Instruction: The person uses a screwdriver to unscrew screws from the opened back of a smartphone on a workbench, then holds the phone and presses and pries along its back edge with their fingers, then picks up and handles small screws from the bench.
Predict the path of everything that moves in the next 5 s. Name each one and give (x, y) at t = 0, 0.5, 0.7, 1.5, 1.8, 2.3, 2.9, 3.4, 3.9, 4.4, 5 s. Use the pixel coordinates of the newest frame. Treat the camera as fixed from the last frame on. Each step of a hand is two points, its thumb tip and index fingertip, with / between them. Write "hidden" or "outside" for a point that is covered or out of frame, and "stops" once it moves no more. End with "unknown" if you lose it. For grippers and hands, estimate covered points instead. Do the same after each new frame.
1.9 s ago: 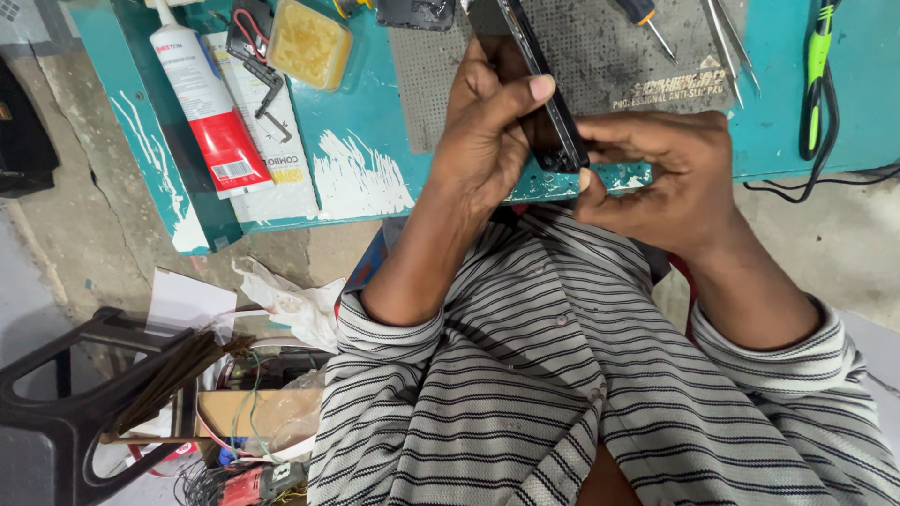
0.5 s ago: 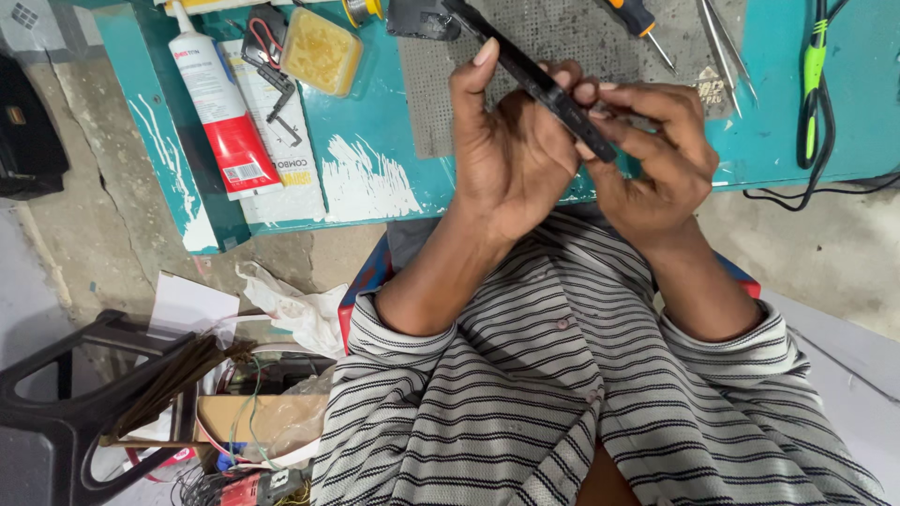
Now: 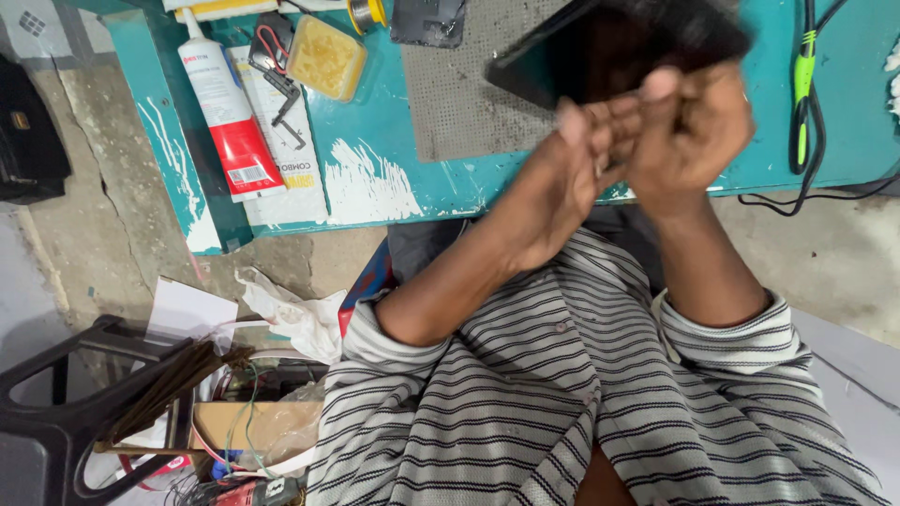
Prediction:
black smartphone with open back: (616, 49) (592, 97) (591, 97) (624, 100) (622, 106) (623, 124) (624, 144) (630, 147) (657, 177) (661, 176) (667, 182)
left hand: (567, 104)/(640, 98) (557, 76)/(543, 16) (559, 94)/(549, 45) (566, 138)/(566, 87) (561, 146)/(566, 109) (560, 160)/(559, 151) (561, 195)/(578, 142) (572, 192)/(582, 163) (599, 250)/(614, 218) (608, 256)/(624, 225) (611, 269)/(634, 235)
right hand: (664, 75)/(670, 89) (654, 57)/(580, 35) (564, 168)/(580, 64) (567, 154)/(664, 33) (570, 171)/(674, 43) (584, 180)/(653, 57) (591, 205)/(640, 89) (596, 196)/(632, 84) (611, 172)/(675, 118) (651, 154)/(683, 122) (669, 147)/(680, 129)

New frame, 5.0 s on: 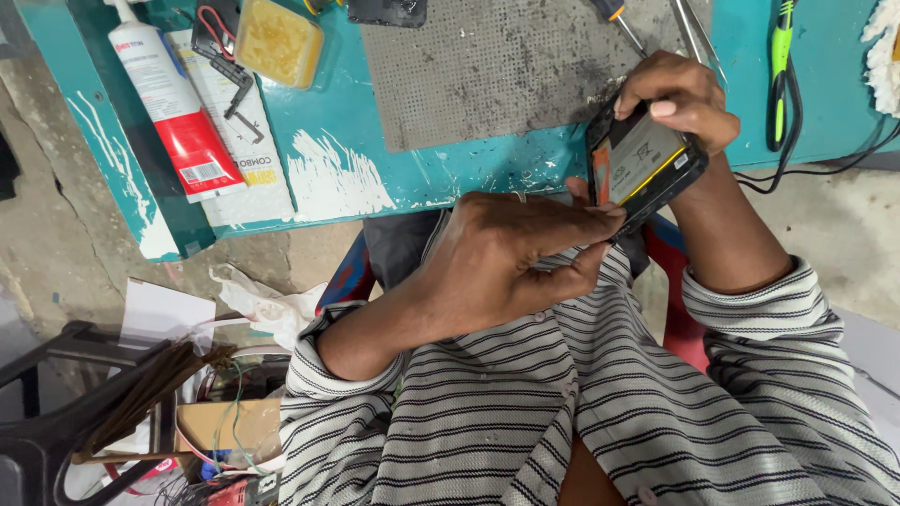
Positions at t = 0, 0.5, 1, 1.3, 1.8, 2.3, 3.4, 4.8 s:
black smartphone with open back: (645, 164) (642, 166) (591, 167) (597, 158) (591, 173) (591, 175) (573, 212) (570, 165)
left hand: (591, 257)/(614, 221) (593, 257)/(611, 210) (535, 208)/(548, 173) (538, 216)/(553, 162) (538, 215)/(548, 185) (544, 204)/(554, 118) (529, 191)/(527, 194) (445, 87)/(463, 60)
right hand: (647, 128)/(657, 108) (639, 127)/(657, 103) (560, 219)/(584, 95) (564, 210)/(590, 82) (569, 226)/(587, 101) (563, 227)/(576, 99) (583, 257)/(575, 118) (583, 217)/(585, 63)

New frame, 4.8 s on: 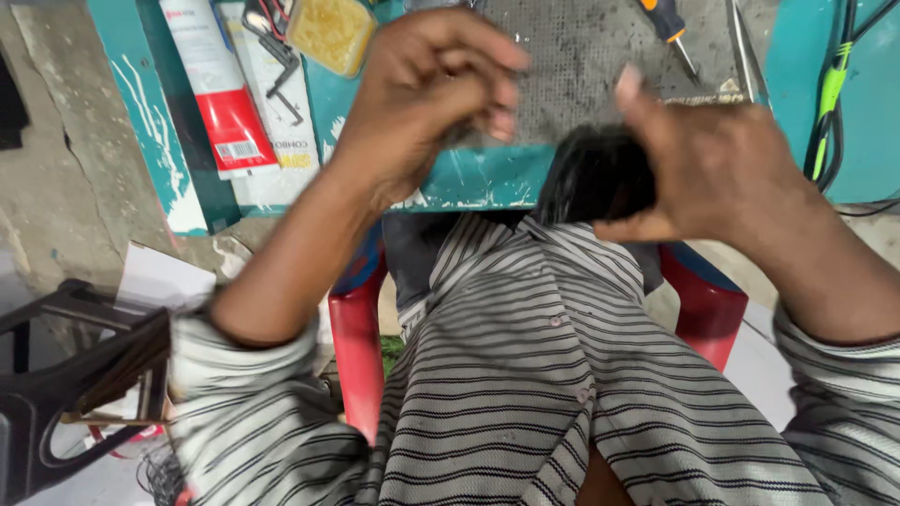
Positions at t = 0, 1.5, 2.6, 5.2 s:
black smartphone with open back: (598, 177) (601, 79) (541, 69) (458, 98)
left hand: (488, 87)/(510, 62) (607, 191)/(556, 34) (570, 104)/(520, 25) (492, 126)/(464, 54)
right hand: (604, 230)/(627, 77) (675, 48)/(715, 55) (559, 164)/(553, 68) unknown

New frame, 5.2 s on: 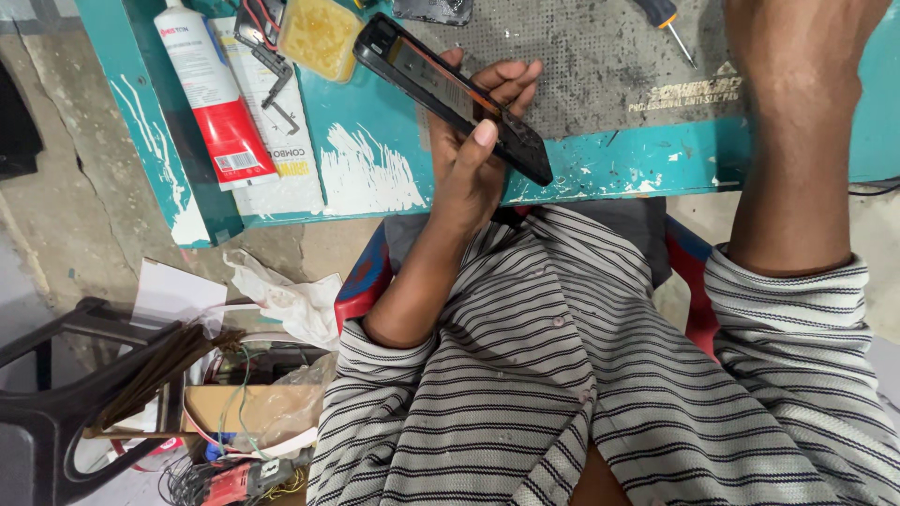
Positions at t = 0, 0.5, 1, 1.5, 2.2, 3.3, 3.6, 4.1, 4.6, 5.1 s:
black smartphone with open back: (453, 98) (455, 98) (454, 99) (448, 101) (450, 100) (460, 102) (472, 92) (485, 87) (481, 85) (491, 84)
small thin metal blade: hidden hidden hidden (676, 97) (671, 108) hidden hidden hidden hidden (602, 112)
left hand: (488, 125)/(458, 55) (493, 120)/(457, 51) (492, 123)/(455, 54) (483, 129)/(455, 58) (486, 127)/(458, 56) (508, 117)/(453, 58) (524, 102)/(462, 61) (539, 100)/(469, 61) (544, 100)/(478, 72) (549, 99)/(467, 60)

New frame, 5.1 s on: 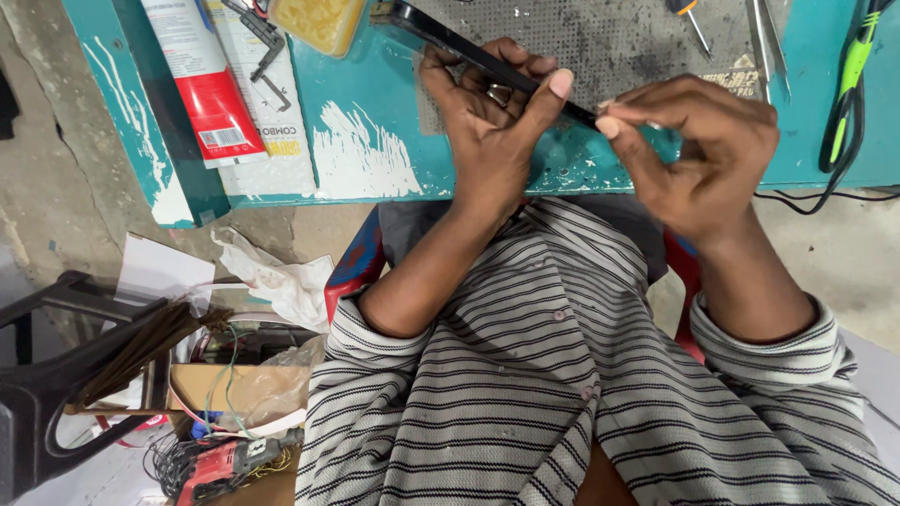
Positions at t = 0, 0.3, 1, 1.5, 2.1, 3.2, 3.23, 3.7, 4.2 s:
black smartphone with open back: (495, 66) (493, 63) (503, 63) (498, 62) (497, 59) (494, 50) (492, 49) (490, 47) (491, 37)
small thin metal blade: (610, 103) (622, 91) (604, 91) (597, 110) (596, 83) hidden hidden (609, 74) hidden
left hand: (555, 85)/(471, 40) (553, 82)/(465, 31) (557, 84)/(474, 29) (555, 89)/(470, 29) (558, 85)/(482, 38) (551, 74)/(477, 40) (552, 73)/(477, 39) (551, 72)/(481, 40) (559, 56)/(482, 26)
right hand: (604, 115)/(617, 111) (611, 103)/(623, 93) (603, 96)/(606, 86) (607, 118)/(618, 102) (595, 98)/(584, 75) (607, 109)/(624, 96) (609, 104)/(624, 94) (621, 77)/(613, 57) (770, 8)/outside

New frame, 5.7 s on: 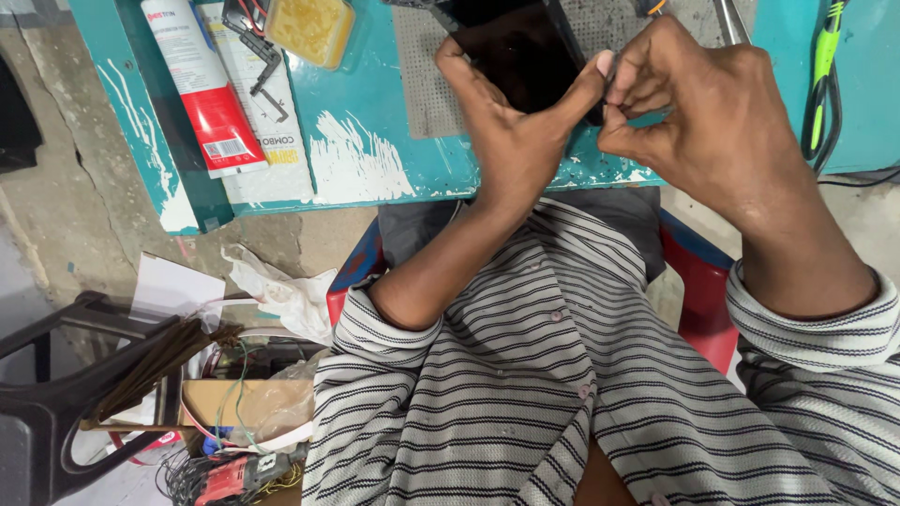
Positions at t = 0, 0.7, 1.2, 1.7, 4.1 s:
black smartphone with open back: (520, 45) (517, 43) (496, 44) (473, 33) (439, 108)
left hand: (598, 67)/(498, 34) (598, 62)/(502, 27) (578, 61)/(488, 38) (548, 31)/(437, 5) (406, 88)/(353, 53)
right hand: (597, 122)/(632, 75) (603, 114)/(634, 77) (599, 111)/(598, 73) (641, 81)/(617, 62) unknown

